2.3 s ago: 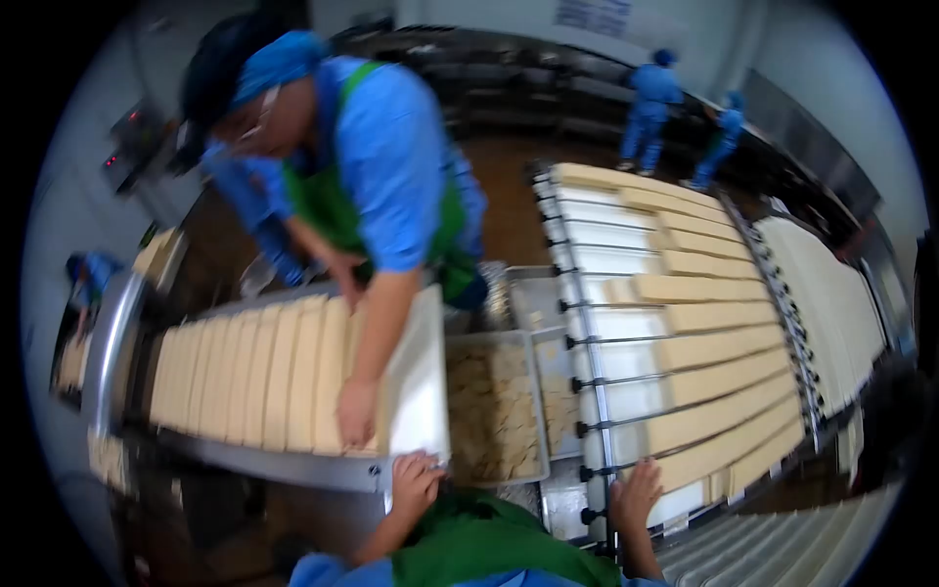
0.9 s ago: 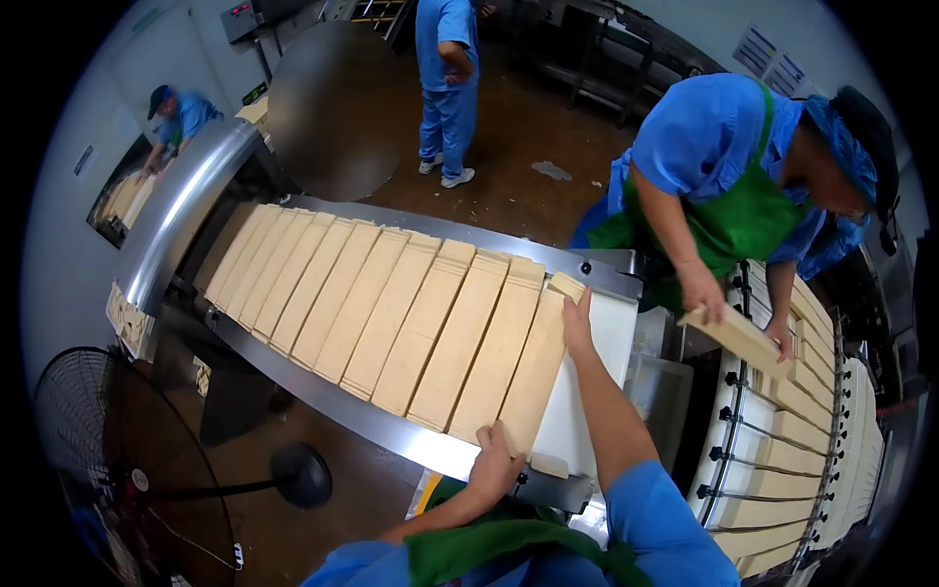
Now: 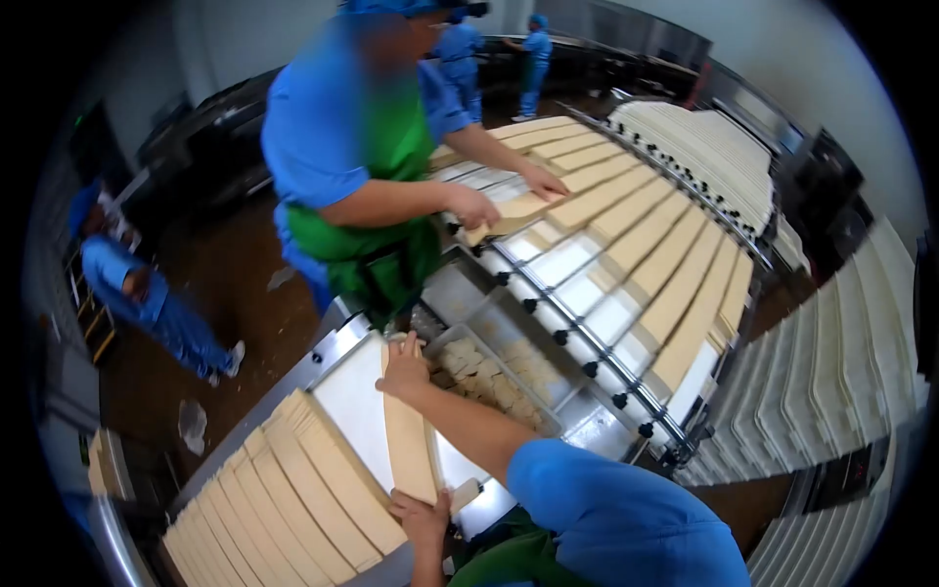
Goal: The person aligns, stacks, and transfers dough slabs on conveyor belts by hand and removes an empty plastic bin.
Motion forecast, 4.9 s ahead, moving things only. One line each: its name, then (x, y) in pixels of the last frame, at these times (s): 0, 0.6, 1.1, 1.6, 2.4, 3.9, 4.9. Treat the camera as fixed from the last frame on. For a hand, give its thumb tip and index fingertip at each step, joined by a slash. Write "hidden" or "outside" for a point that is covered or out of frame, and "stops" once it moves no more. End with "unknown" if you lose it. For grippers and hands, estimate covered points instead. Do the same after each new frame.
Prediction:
long stack of dough slabs: (409, 426) (677, 398) (703, 386) (714, 368) hidden (718, 333) (718, 333)
long stack of dough slabs: (306, 513) (306, 513) (306, 513) (306, 513) (306, 513) (336, 463) (463, 355)
left hand: (441, 494)/(396, 491) (627, 455)/(648, 433) (680, 453)/(693, 443) (676, 431)/(678, 424) (544, 429)/(541, 422) (413, 509)/(371, 516) (447, 441)/(404, 432)
right hand: (379, 387)/(394, 342) (707, 354)/(717, 356) (710, 340)/(713, 340) (730, 342)/(740, 330) (702, 327)/(700, 322) (295, 426)/(292, 394) (465, 316)/(495, 290)

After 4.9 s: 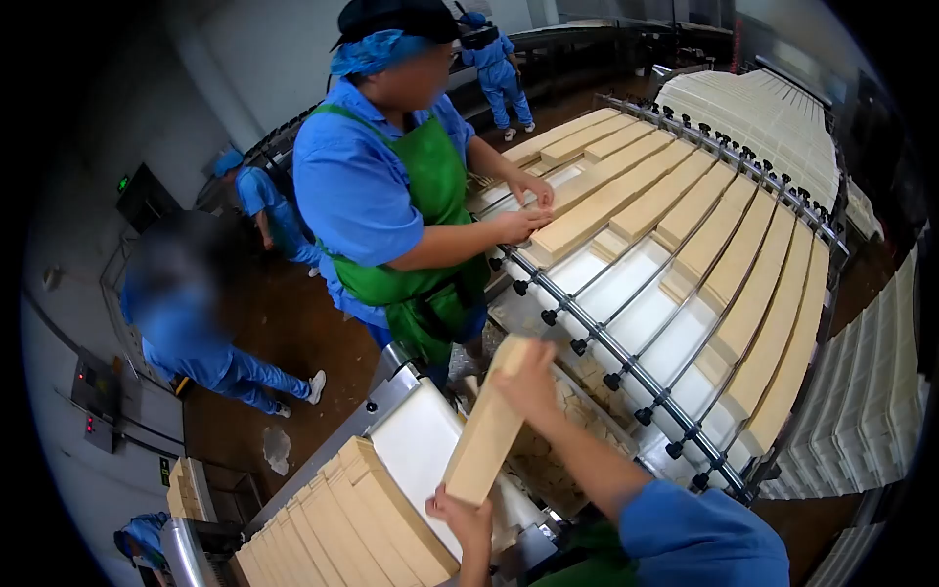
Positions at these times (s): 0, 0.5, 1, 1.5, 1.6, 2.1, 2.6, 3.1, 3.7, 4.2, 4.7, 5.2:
long stack of dough slabs: (489, 421) (582, 305) (612, 284) (643, 253) (638, 259) (654, 250) (644, 257) stops
long stack of dough slabs: hidden hidden hidden hidden hidden (394, 528) (392, 525) (386, 510) (424, 499) (537, 417) (617, 335) (648, 309)
small dough offcut: hidden hidden hidden (560, 323) (544, 345) hidden hidden hidden hidden hidden hidden hidden
left hand: (483, 496)/(440, 486) (548, 357)/(520, 318) (580, 335)/(560, 294) (563, 336)/(544, 307) (559, 356)/(543, 329) (565, 491)/(566, 478) (445, 561)/(416, 571) (451, 546)/(408, 555) (470, 544)/(425, 543) (513, 483)/(477, 463) (597, 388)/(562, 345) (626, 358)/(608, 321)
right hand: (496, 375)/(530, 342) (623, 263)/(641, 263) (646, 243)/(657, 242) (579, 312)/(570, 295) (580, 305)/(571, 296) (588, 302)/(584, 294) (527, 465)/(518, 436) (379, 481)/(372, 451) (388, 451)/(401, 415) (559, 362)/(593, 330) (660, 280)/(667, 286) (685, 267)/(692, 264)

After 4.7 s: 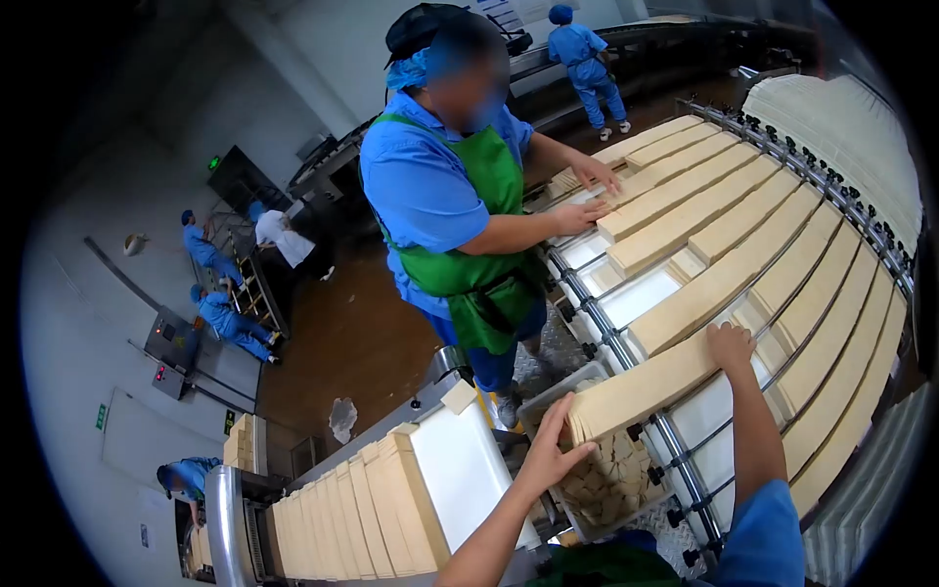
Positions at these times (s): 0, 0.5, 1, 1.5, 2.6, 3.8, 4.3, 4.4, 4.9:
long stack of dough slabs: (646, 386) (692, 359) (709, 344) (730, 340) (732, 340) (713, 303) stops
long stack of dough slabs: hidden hidden hidden (368, 531) (368, 531) (368, 531) (390, 499) stops
left hand: (594, 445)/(570, 394) (642, 416)/(632, 373) (604, 427)/(592, 396) (572, 547)/(578, 537) (569, 549)/(565, 543) (467, 562)/(449, 552) (450, 562)/(416, 551) (454, 562)/(421, 548) (449, 556)/(419, 545)
right hand: (711, 328)/(721, 334) (742, 317)/(751, 313) (644, 396)/(636, 376) (639, 398)/(638, 385) (639, 396)/(635, 387) (626, 402)/(628, 390) (419, 469)/(426, 437) (400, 460)/(404, 430) (384, 461)/(387, 434)

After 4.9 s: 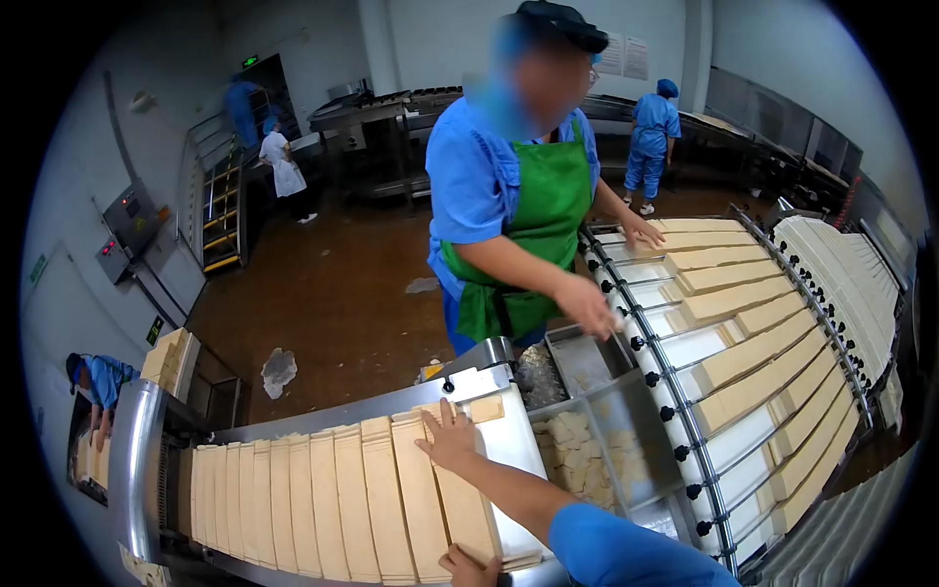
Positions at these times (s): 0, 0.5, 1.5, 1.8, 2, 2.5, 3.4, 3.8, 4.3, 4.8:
long stack of dough slabs: (462, 492) (491, 479) (759, 434) (763, 428) (769, 423) (758, 425) (766, 419) stops
long stack of dough slabs: hidden hidden hidden hidden hidden (459, 497) (459, 497) (451, 494) (454, 499) (485, 497)
left hand: (495, 560)/(453, 548) (511, 550)/(464, 533) (709, 483)/(713, 441) (716, 468)/(721, 435) (725, 462)/(731, 432) (724, 459)/(729, 437) (535, 536)/(503, 528) (484, 564)/(443, 562) (496, 558)/(454, 557) (509, 558)/(463, 548)
right hand: (418, 442)/(427, 410) (474, 428)/(493, 398) (768, 404)/(770, 411) (776, 395)/(779, 401) (780, 392)/(784, 394) (771, 362)/(780, 353) (766, 354)/(774, 351) (629, 429)/(634, 402) (438, 445)/(442, 412) (467, 431)/(480, 402)

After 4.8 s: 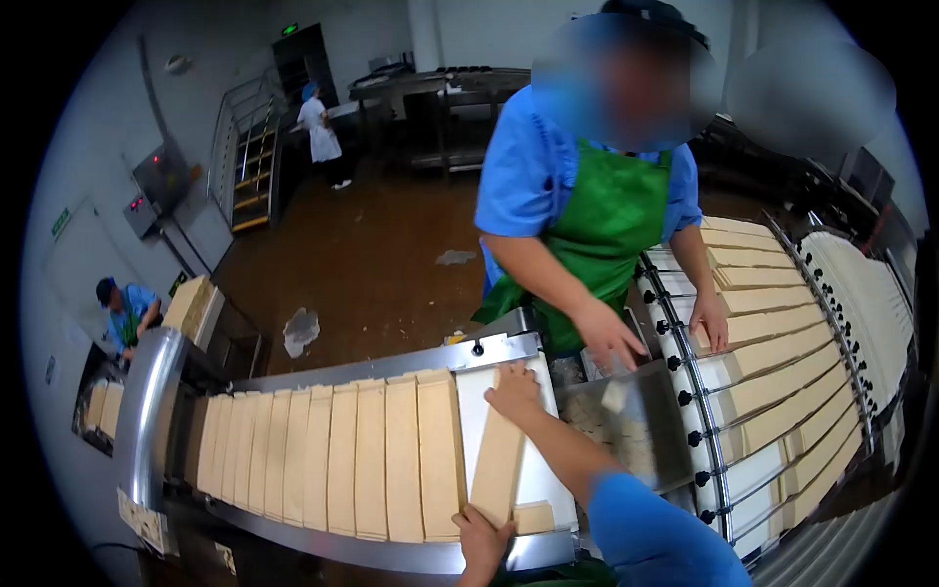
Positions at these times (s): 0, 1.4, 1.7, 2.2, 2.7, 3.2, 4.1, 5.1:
long stack of dough slabs: (499, 458) (745, 478) (757, 470) (787, 451) stops
long stack of dough slabs: (402, 459) (402, 459) (402, 459) (402, 459) (402, 459) (436, 447) (483, 458) (747, 519)
left hand: (513, 525)/(469, 509) (730, 512)/(733, 471) (740, 504)/(745, 466) (712, 487)/(718, 458) (493, 517)/(458, 510) (461, 515)/(415, 507) (481, 521)/(443, 498) (711, 558)/(729, 516)
right hand: (488, 393)/(504, 366) (785, 441)/(785, 448) (794, 436)/(800, 436) (734, 489)/(731, 481) (707, 458)/(710, 445) (499, 446)/(507, 424) (481, 400)/(509, 372) (779, 486)/(783, 492)

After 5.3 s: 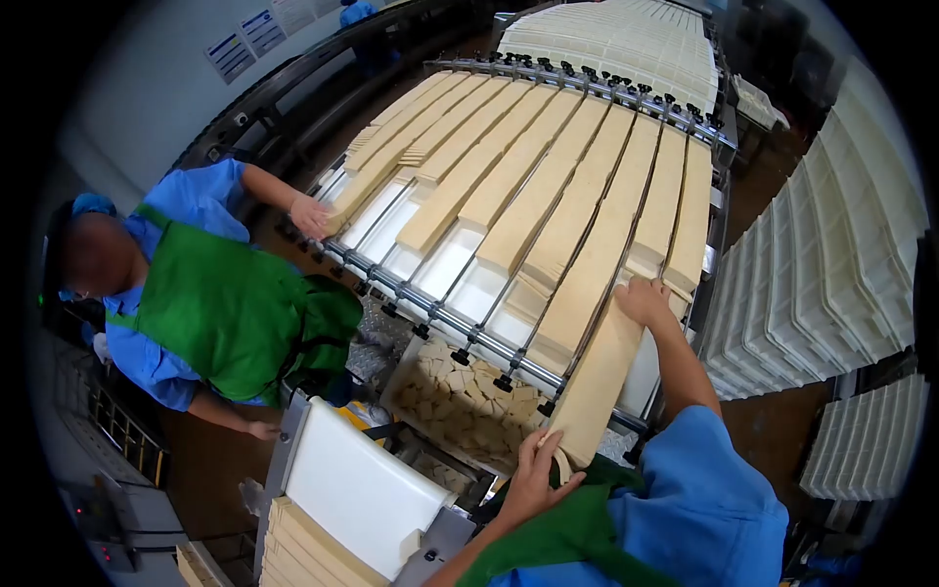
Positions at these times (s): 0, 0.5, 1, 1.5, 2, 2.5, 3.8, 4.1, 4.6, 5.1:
long stack of dough slabs: (599, 382) (617, 337) (621, 309) (588, 345) (575, 361) (583, 357) (498, 409) stops
long stack of dough slabs: hidden hidden hidden (315, 570) (315, 570) (315, 570) (304, 569) (304, 566) (313, 562) (336, 498)
small flat dough scrap: (411, 544) (411, 544) (411, 544) (411, 544) (412, 505) (437, 510) hidden hidden hidden hidden
left hand: (582, 474)/(560, 431) (602, 422)/(582, 379) (527, 427)/(507, 385) (431, 499)/(402, 490) (407, 506)/(395, 498) (439, 513)/(432, 501) (360, 584)/outside (361, 580)/outside (366, 582)/outside (384, 542)/(350, 543)
right hand: (616, 290)/(635, 288) (628, 273)/(640, 251) (588, 402)/(578, 397) (578, 398)/(567, 395) (579, 400)/(567, 391) (582, 390)/(573, 383) (342, 560)/(325, 555) (299, 550)/(282, 528) (286, 541)/(276, 516) (311, 468)/(317, 428)

